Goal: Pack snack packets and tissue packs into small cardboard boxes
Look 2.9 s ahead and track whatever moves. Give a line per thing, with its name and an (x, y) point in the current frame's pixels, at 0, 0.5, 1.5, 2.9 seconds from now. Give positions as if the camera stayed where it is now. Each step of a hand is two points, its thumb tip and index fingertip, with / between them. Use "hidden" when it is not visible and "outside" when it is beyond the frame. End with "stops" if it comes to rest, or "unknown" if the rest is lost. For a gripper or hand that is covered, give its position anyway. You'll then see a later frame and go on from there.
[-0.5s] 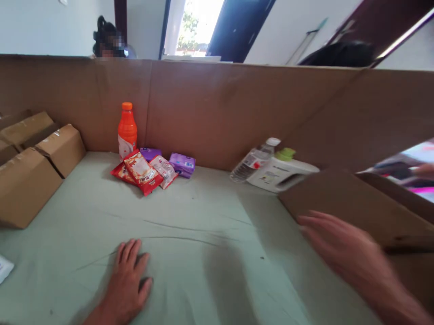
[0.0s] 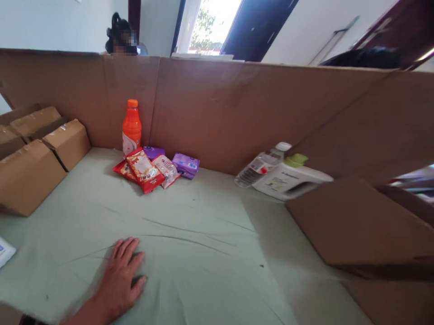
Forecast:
small cardboard box with torn tape: (393, 302) (254, 259) (155, 229) (155, 232)
red snack packet: (144, 170) (144, 170) (144, 170) (206, 178)
left hand: (136, 276)/(144, 257) (132, 277)/(127, 237) (115, 247)/(113, 197) (110, 250)/(113, 201)

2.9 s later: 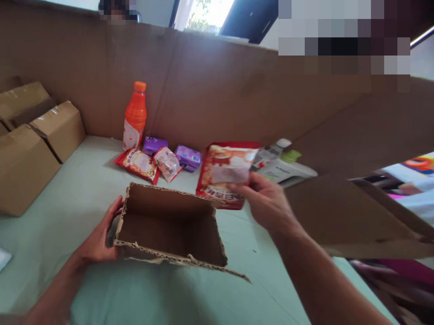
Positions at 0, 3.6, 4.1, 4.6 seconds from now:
small cardboard box with torn tape: (171, 230) (168, 234) (161, 238) (164, 236)
red snack packet: (227, 173) (145, 225) stops
pink and white snack packet: (167, 163) (217, 223) (154, 228) (156, 242)
left hand: (125, 253)/(120, 198) (124, 254)/(126, 193) (125, 258)/(125, 196) (120, 257)/(114, 206)
right hand: (228, 183)/(232, 183) (208, 209)/(213, 213) (164, 235)/(168, 233) (254, 294)/(227, 241)

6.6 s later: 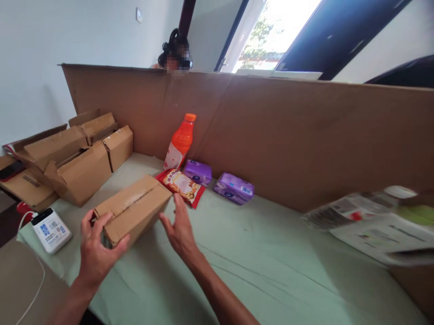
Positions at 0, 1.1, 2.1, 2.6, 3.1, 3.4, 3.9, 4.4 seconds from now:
small cardboard box with torn tape: (132, 210) (133, 150) stops
cardboard box with notched flaps: (417, 291) (417, 291) (275, 284) (216, 282) (208, 262) (204, 261) (216, 257) (205, 262)
left hand: (122, 230)/(112, 215) (137, 170)/(119, 157) outside/(200, 310) (173, 310)/(155, 242) (154, 262)/(157, 225) (151, 255)/(150, 223) (158, 251)/(156, 225) (155, 249)/(153, 224)
right hand: (161, 213)/(172, 193) (139, 224)/(134, 217) unknown

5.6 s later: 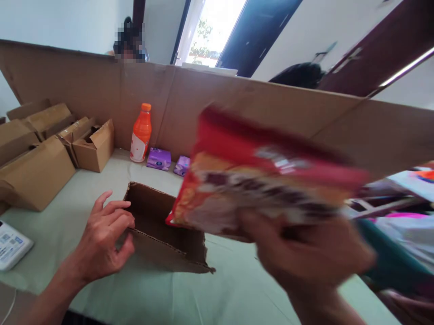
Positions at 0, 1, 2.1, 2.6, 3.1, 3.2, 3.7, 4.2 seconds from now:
cardboard box with notched flaps: (166, 230) (164, 227) (161, 227) (163, 233) (82, 194) (76, 188) (73, 177) (73, 177)
red snack packet: hidden (143, 222) hidden hidden hidden hidden (74, 166) hidden
left hand: (128, 229)/(134, 232) (126, 228)/(133, 224) (129, 217)/(121, 190) (126, 223)/(132, 207) (83, 224)/(67, 209) (78, 213)/(61, 200) (75, 234)/(51, 220) unknown

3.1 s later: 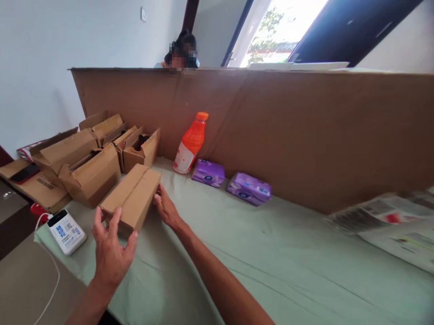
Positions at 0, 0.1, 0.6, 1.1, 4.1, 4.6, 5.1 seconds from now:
cardboard box with notched flaps: (132, 197) (124, 189) (122, 178) (122, 178) (149, 214) (167, 252) (238, 264)
red snack packet: hidden hidden (122, 167) hidden (145, 212) (165, 249) (230, 259)
left hand: (132, 228)/(119, 209) (127, 215)/(114, 200) (121, 234)/(103, 216) unknown

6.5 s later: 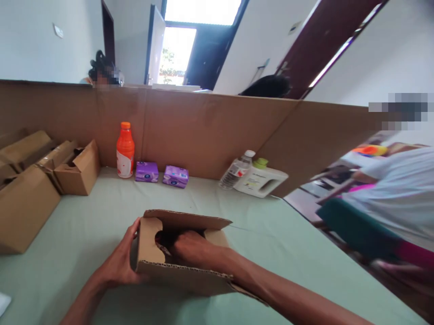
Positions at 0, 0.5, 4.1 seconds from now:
cardboard box with notched flaps: (183, 255) (151, 252) (65, 218)
red snack packet: (150, 247) (132, 252) (145, 190)
left hand: (151, 280)/(138, 218) (118, 292)/(102, 229) (86, 266)/(87, 247)

